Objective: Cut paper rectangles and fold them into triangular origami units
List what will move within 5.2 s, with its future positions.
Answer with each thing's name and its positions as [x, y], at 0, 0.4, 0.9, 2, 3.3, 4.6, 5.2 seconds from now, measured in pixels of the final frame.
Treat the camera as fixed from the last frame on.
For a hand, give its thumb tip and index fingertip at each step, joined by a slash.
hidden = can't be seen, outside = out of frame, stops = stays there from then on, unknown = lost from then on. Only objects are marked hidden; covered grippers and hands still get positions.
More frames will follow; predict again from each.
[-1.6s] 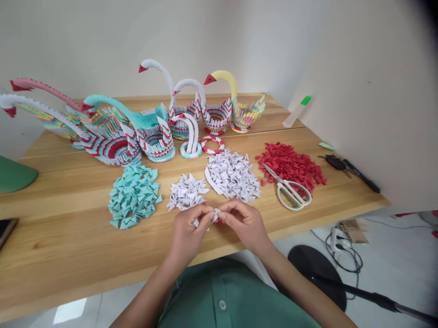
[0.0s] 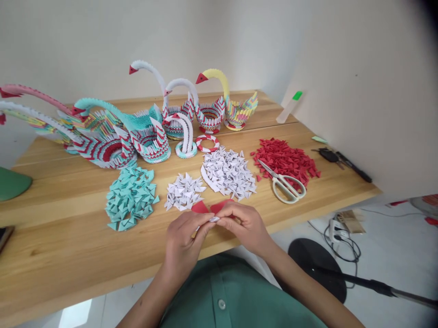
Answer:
white folded paper unit: [214, 219] [216, 223] [219, 223] [224, 251] [223, 220] [220, 205] [203, 192]
left hand: [213, 222]/[216, 218] [213, 223]/[218, 224] [216, 223]/[217, 227] [217, 247]/[219, 261] [218, 216]/[217, 231] [220, 202]/[221, 200] [201, 191]/[201, 187]
right hand: [217, 220]/[215, 222] [218, 221]/[217, 226] [222, 225]/[219, 227] [235, 249]/[228, 254] [227, 213]/[225, 220] [234, 211]/[227, 208] [288, 185]/[282, 178]

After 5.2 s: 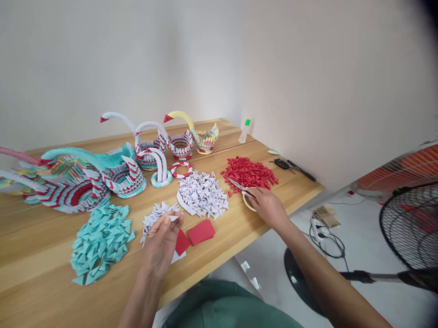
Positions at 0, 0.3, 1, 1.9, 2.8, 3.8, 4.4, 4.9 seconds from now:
white-handled scissors: [246, 194] [240, 216] [210, 238] [214, 243] [207, 240] [209, 237] [211, 242] [200, 244]
right hand: [251, 196]/[246, 191] [240, 216]/[232, 202] [216, 239]/[202, 231] [216, 245]/[203, 237] [212, 239]/[198, 230] [212, 239]/[197, 231] [213, 243]/[199, 237] [206, 247]/[192, 237]

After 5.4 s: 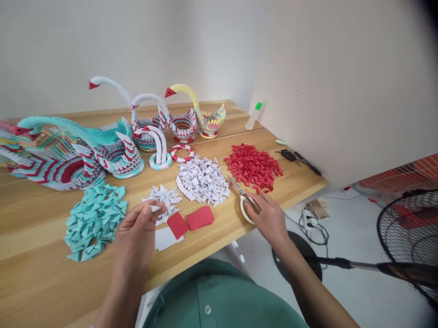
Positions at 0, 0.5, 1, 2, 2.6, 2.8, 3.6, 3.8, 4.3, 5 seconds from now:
white folded paper unit: [155, 209] [142, 211] hidden hidden hidden hidden hidden hidden hidden hidden
white-handled scissors: [245, 200] [247, 194] [253, 196] stops
thin stack of red paper rectangles: [177, 225] [177, 225] [177, 225] [191, 213] hidden hidden hidden hidden hidden hidden
left hand: [150, 206]/[151, 205] [140, 210]/[144, 207] [128, 207]/[139, 203] [179, 235]/[187, 232] [193, 231]/[201, 230] [194, 232]/[202, 230] [181, 226]/[188, 222] [177, 224]/[184, 219] [171, 222]/[176, 216] [183, 216]/[181, 201]
right hand: [247, 202]/[244, 195] [242, 205]/[237, 197] [187, 273]/[191, 283] [204, 216]/[196, 224] [211, 204]/[208, 201] [203, 213]/[205, 205] [200, 225]/[201, 215] [200, 227]/[203, 223] [199, 221]/[195, 214] [204, 221]/[192, 211]

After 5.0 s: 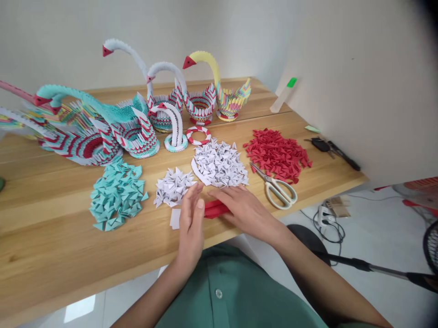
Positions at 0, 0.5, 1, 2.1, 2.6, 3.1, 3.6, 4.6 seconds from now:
stack of red paper rectangles: [215, 209] [218, 203] [222, 202] [219, 202] [228, 203] [225, 206] [223, 207] [218, 203]
left hand: [201, 202]/[198, 186] [206, 196]/[201, 180] [216, 199]/[210, 179] [208, 208]/[213, 188] [217, 211]/[224, 192] [212, 216]/[223, 194] [186, 212]/[176, 188] [166, 223]/[170, 205]
right hand: [221, 209]/[209, 196] [218, 205]/[210, 193] [221, 205]/[212, 186] [247, 207]/[236, 202] [243, 198]/[228, 187] [241, 214]/[233, 192] [229, 203]/[227, 203] [192, 222]/[188, 224]

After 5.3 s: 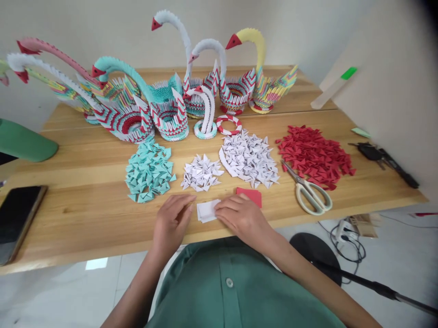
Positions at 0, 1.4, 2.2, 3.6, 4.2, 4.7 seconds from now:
white paper rectangle: [209, 209] [208, 211] [212, 212] [231, 200] stops
left hand: [192, 205]/[198, 199] [188, 213]/[195, 208] [201, 222]/[205, 218] [235, 207]/[231, 198] [233, 201]/[231, 202] [234, 196]/[230, 202]
right hand: [218, 214]/[217, 219] [216, 217]/[215, 221] [226, 206]/[222, 208] [245, 202]/[247, 208] [241, 197]/[237, 189] [241, 194]/[236, 188]

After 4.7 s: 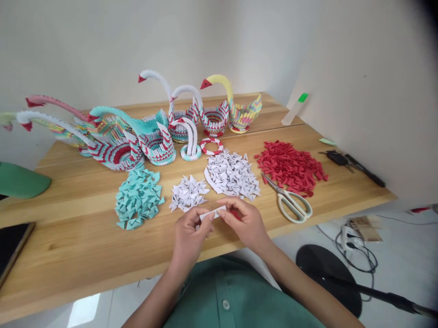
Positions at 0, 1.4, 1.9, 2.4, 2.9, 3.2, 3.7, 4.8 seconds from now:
white paper rectangle: [213, 213] [206, 205] [208, 217] [211, 217] [213, 219] [213, 218] [214, 224] [222, 271]
left hand: [214, 211]/[211, 217] [200, 206]/[201, 214] [208, 218]/[204, 231] [208, 223]/[211, 232] [209, 224]/[212, 234] [212, 224]/[211, 232] [215, 226]/[215, 235] [219, 272]/[215, 292]
right hand: [220, 209]/[215, 203] [215, 211]/[213, 193] [219, 218]/[211, 221] [216, 217]/[214, 220] [215, 215]/[210, 210] [214, 215]/[211, 216] [217, 219]/[218, 227] [222, 263]/[225, 275]

